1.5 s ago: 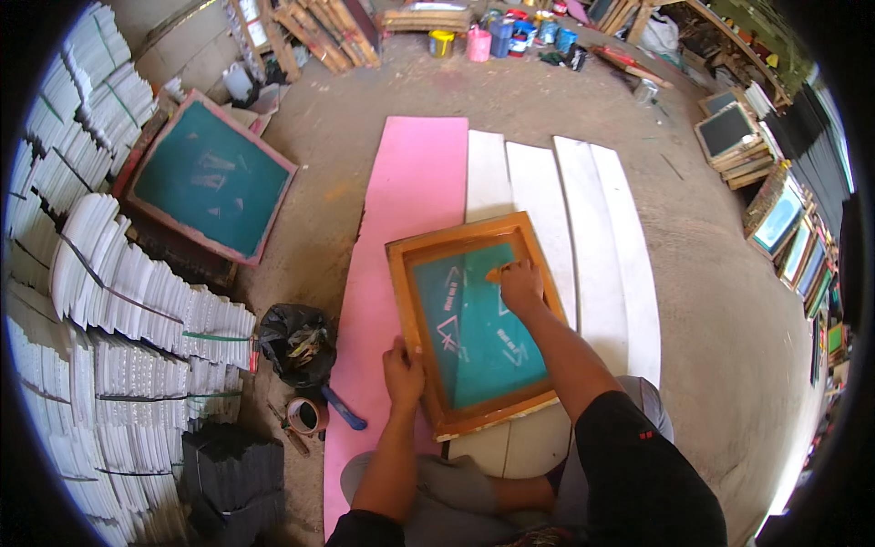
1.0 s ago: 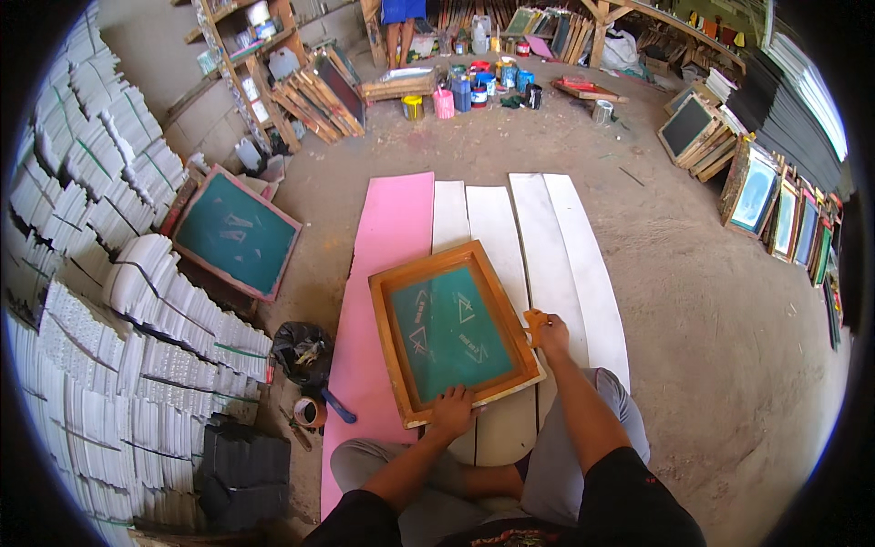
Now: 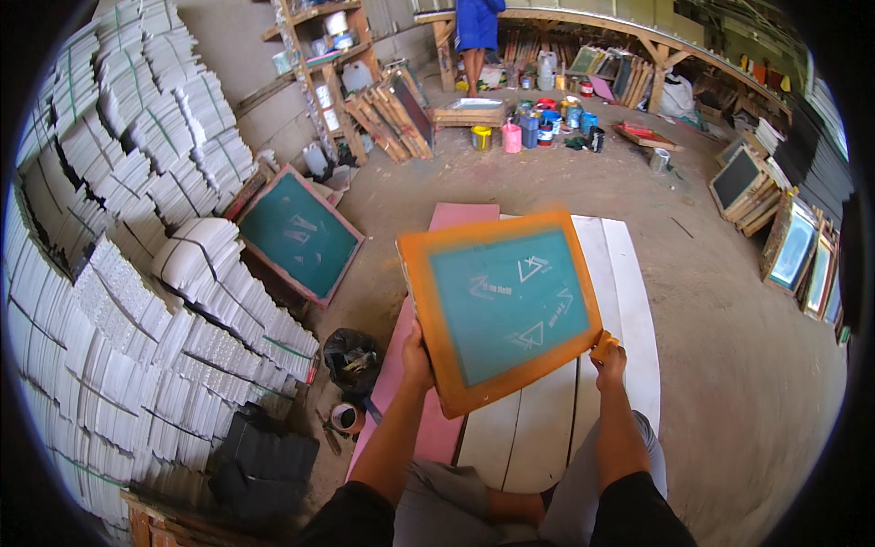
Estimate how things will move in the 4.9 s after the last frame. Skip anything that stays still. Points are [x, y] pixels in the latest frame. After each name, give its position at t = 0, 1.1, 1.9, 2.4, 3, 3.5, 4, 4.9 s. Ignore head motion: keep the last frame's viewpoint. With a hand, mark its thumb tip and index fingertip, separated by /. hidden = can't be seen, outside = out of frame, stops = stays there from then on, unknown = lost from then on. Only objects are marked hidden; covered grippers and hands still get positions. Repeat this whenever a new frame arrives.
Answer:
teal printing screen with orange-taped frame: [503, 308] [502, 342] stops
small orange cloth: [603, 346] [434, 353] [461, 412] [510, 403] [559, 367] [566, 361] [559, 312] [526, 281]
left hand: [412, 320]/[437, 315] [443, 367]/[439, 370] [434, 358]/[435, 369] [442, 367]/[431, 367] [434, 369]/[426, 369] [432, 367]/[422, 368] [435, 369]/[427, 370] [439, 372]/[430, 369]
right hand: [611, 341]/[607, 340] [439, 349]/[438, 346] [464, 416]/[461, 408] [522, 403]/[525, 403] [572, 363]/[574, 363] [577, 362]/[578, 361] [570, 310]/[571, 311] [533, 275]/[536, 276]

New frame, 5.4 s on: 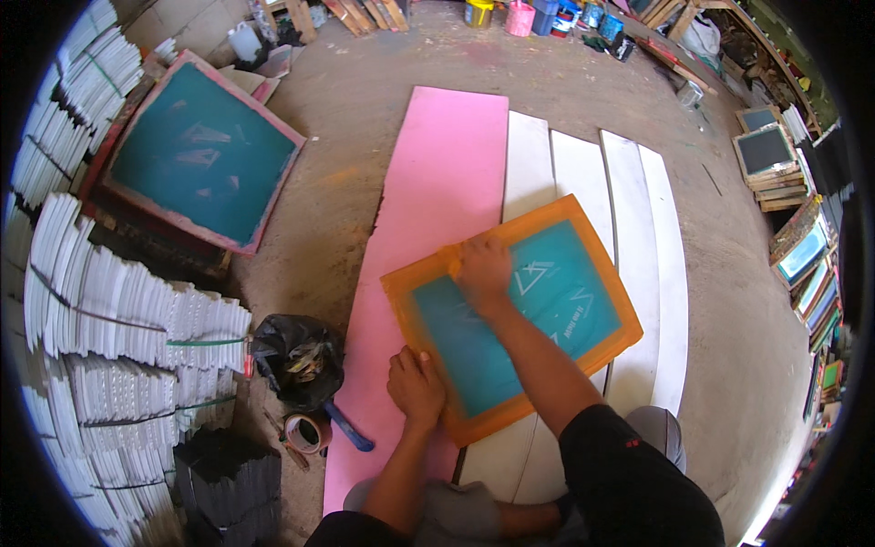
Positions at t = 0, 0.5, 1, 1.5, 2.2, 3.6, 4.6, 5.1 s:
teal printing screen with orange-taped frame: [514, 315] [516, 312] [512, 310] [556, 386] [580, 445] [554, 448] [554, 447] [558, 455]
small orange cloth: [458, 265] [452, 318] [622, 327] [717, 355] [693, 398] [722, 395] [716, 387] [713, 404]
left hand: [424, 355]/[410, 350] [422, 353]/[402, 343] [422, 385]/[411, 367] [324, 379]/[348, 384] [688, 394]/[701, 361] [689, 400]/[702, 377] [683, 403]/[694, 389] [684, 406]/[691, 394]
right hand: [463, 254]/[467, 253] [466, 313]/[470, 308] [628, 313]/[618, 319] [736, 321]/[704, 321] [708, 376]/[695, 375] [713, 392]/[720, 384] [706, 385]/[708, 384] [713, 386]/[719, 373]

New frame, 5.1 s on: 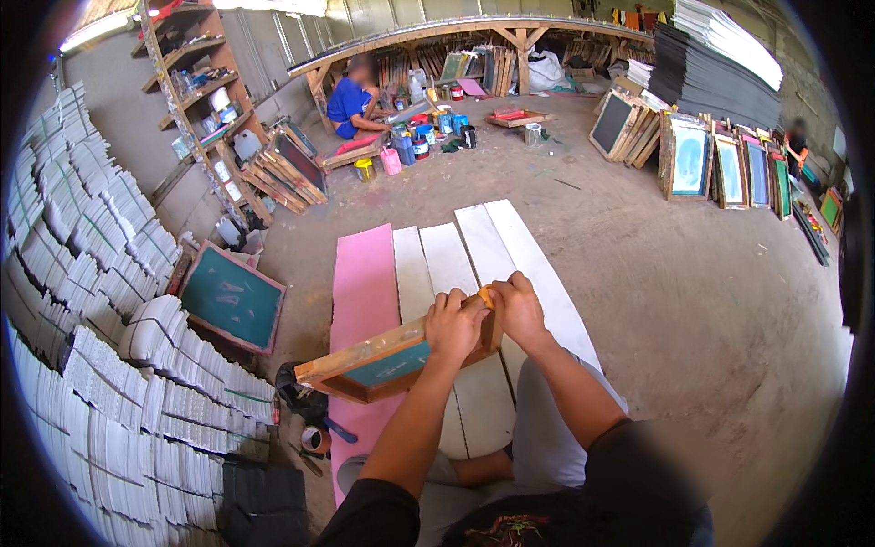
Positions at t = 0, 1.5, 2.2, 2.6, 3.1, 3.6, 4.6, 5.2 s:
teal printing screen with orange-taped frame: [402, 356] [415, 339] [331, 355] [193, 472] outside outside outside outside
small orange cloth: [487, 297] [469, 373] [473, 386] stops
left hand: [484, 312]/[482, 303] [405, 338]/[390, 311] [298, 395]/[278, 382] [221, 527]/[211, 516] unknown
right hand: [500, 293]/[499, 284] [473, 371]/[471, 362] [434, 339]/[436, 324] [324, 402]/[314, 374] outside/[280, 536] outside outside outside

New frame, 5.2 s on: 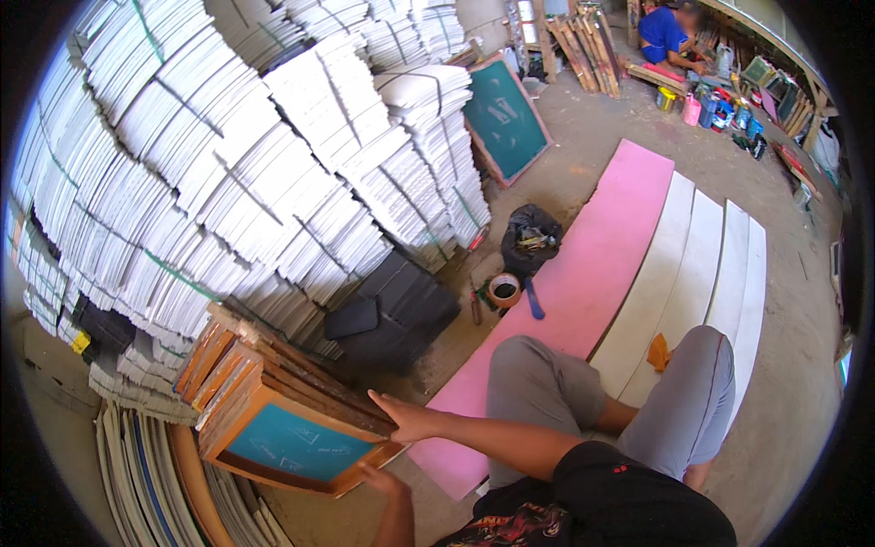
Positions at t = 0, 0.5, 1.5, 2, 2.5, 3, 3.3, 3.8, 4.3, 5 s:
teal printing screen with pink-stained frame: [505, 119] [505, 119] [502, 109] [557, 92] [613, 170] [632, 177] [651, 205] [682, 257] [702, 262] [699, 262]
small orange cloth: [659, 353] [659, 353] [659, 353] [659, 353] [659, 353] [659, 353] [655, 346] [671, 367] stops
left hand: [354, 463]/[361, 461] [480, 288]/[477, 277] [483, 121]/[468, 126] [547, 102]/[533, 102] [555, 165]/[551, 160] [578, 193]/[569, 179] [604, 221]/[595, 205] [635, 265]/[634, 251] [656, 265]/[653, 256] [650, 256]/[649, 251]
right hand: [395, 431]/[373, 388] [495, 292]/[491, 259] [526, 160]/[530, 145] [594, 186]/[600, 173] [690, 246]/[680, 254] [678, 286]/[670, 291] [661, 341]/[674, 349] [688, 349]/[700, 354] [705, 354]/[721, 364] [724, 370]/[741, 377]

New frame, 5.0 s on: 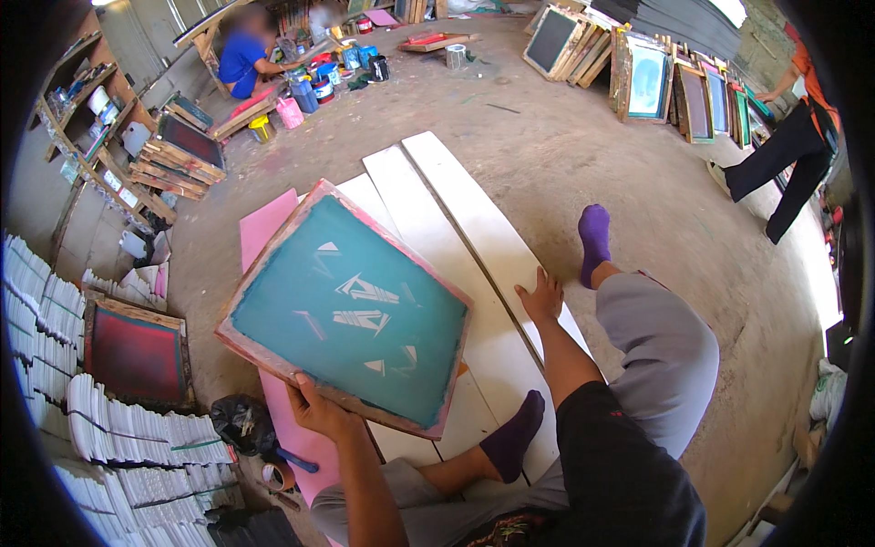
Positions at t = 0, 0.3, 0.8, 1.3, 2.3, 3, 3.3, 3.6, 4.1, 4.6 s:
teal printing screen with pink-stained frame: [353, 308] [351, 308] [296, 328] [350, 338] [388, 358] [391, 357] [378, 363] stops
small orange cloth: [463, 369] [463, 369] hidden hidden [427, 288] [474, 284] [386, 330] [318, 436] [279, 451] [279, 451]
left hand: [299, 377]/[298, 366] [303, 376]/[302, 366] [256, 403]/[258, 390] [314, 407]/[319, 398] [389, 421]/[404, 432] [334, 414]/[323, 416] [310, 437]/[304, 439] [299, 482]/[293, 481] [295, 470]/[290, 471] [288, 468]/[289, 468]
right hand: [516, 288]/[540, 268] [505, 293]/[525, 272] [435, 374]/[433, 361] [450, 305]/[450, 318] [424, 283]/[421, 278] [470, 290]/[472, 285] [390, 339]/[389, 329] [316, 436]/[313, 426] [339, 461]/[318, 450] [354, 459]/[321, 440]

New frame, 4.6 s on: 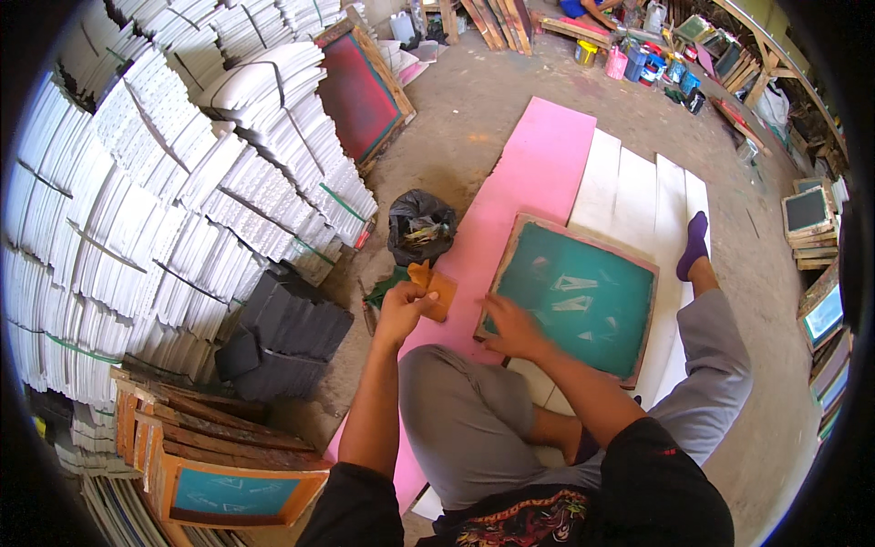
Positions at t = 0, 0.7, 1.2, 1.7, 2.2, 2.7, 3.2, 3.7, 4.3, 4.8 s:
roll of brown packing tape: [435, 295] [626, 308] [620, 333] [621, 343] [587, 391] [626, 352] [650, 329] [610, 316] [596, 333] [668, 338]
left hand: [436, 297]/[430, 297] [582, 279]/[590, 294] [590, 321]/[587, 327] [574, 321]/[569, 327] [543, 356]/[540, 359] [576, 334]/[568, 333] [586, 326]/[583, 324] [535, 301]/[532, 307] [504, 312]/[501, 319] [463, 305]/[464, 312]
right hand: [487, 342]/[481, 303] [627, 321]/[635, 296] [620, 345]/[628, 324] [624, 356]/[631, 337] [591, 391]/[590, 382] [628, 359]/[633, 341] [657, 337]/[663, 319] [612, 328]/[616, 303] [604, 343]/[597, 320] [659, 350]/[665, 328]

